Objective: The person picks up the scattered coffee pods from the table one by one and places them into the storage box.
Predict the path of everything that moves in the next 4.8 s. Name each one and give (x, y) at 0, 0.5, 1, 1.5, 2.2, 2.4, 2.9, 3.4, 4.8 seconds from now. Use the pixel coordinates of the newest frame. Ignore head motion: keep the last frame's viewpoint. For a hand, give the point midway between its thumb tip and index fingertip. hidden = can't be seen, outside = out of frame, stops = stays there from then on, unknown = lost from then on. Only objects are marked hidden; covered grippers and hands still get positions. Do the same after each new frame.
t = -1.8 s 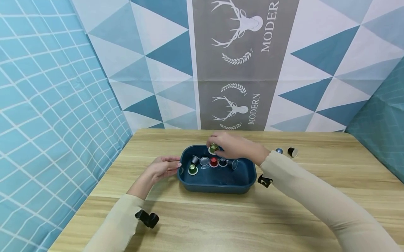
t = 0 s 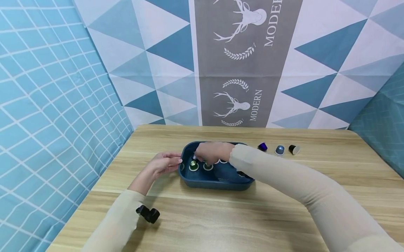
right hand: (202, 163) (209, 159) (223, 156) (246, 150) (278, 143) (283, 143) (287, 148) (289, 150) (283, 150)

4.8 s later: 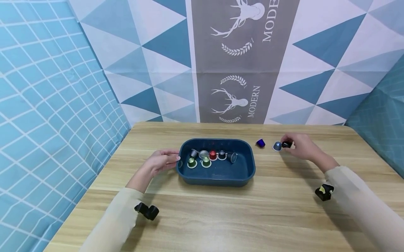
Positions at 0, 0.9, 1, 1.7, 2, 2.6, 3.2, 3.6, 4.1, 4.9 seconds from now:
black coffee pod: (288, 145) (276, 142) (275, 142) (266, 142) (259, 141) (246, 140) (233, 139) (225, 140) (216, 140) (198, 142)
right hand: (281, 147) (269, 144) (267, 143) (258, 143) (252, 142) (238, 142) (225, 142) (218, 143) (208, 143) (191, 146)

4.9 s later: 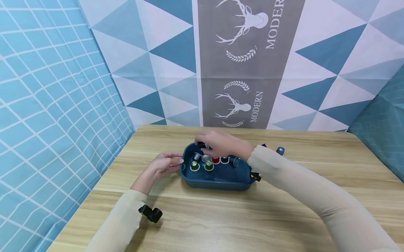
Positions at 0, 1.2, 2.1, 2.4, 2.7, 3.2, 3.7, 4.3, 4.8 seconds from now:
black coffee pod: (202, 145) (204, 158) (203, 162) stops
right hand: (195, 148) (199, 158) (230, 148) (243, 145) (254, 145) (267, 145) (273, 148) (275, 150) (276, 152)

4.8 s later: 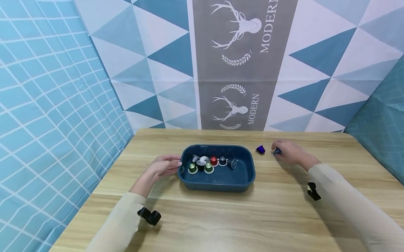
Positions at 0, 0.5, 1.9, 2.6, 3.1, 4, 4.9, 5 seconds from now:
blue coffee pod: (277, 151) (278, 152) (269, 152) (260, 151) (258, 150) (247, 152) (231, 153) (230, 153)
right hand: (273, 153) (274, 154) (264, 154) (255, 154) (253, 154) (243, 155) (226, 157) (225, 157)

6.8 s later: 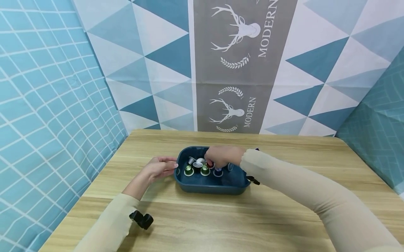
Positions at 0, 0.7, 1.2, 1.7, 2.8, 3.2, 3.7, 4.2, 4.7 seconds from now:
right hand: (212, 167) (218, 156) (227, 150) (241, 146) (250, 153) (251, 154) stops

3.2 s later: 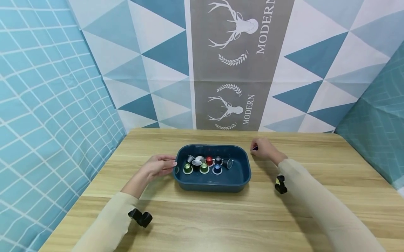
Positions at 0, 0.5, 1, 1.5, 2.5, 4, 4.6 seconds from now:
purple coffee pod: (255, 148) (259, 148) (260, 148) (260, 151) (256, 154) (226, 150) (211, 154)
right hand: (250, 152) (253, 152) (253, 151) (252, 152) (249, 156) (220, 155) (208, 160)

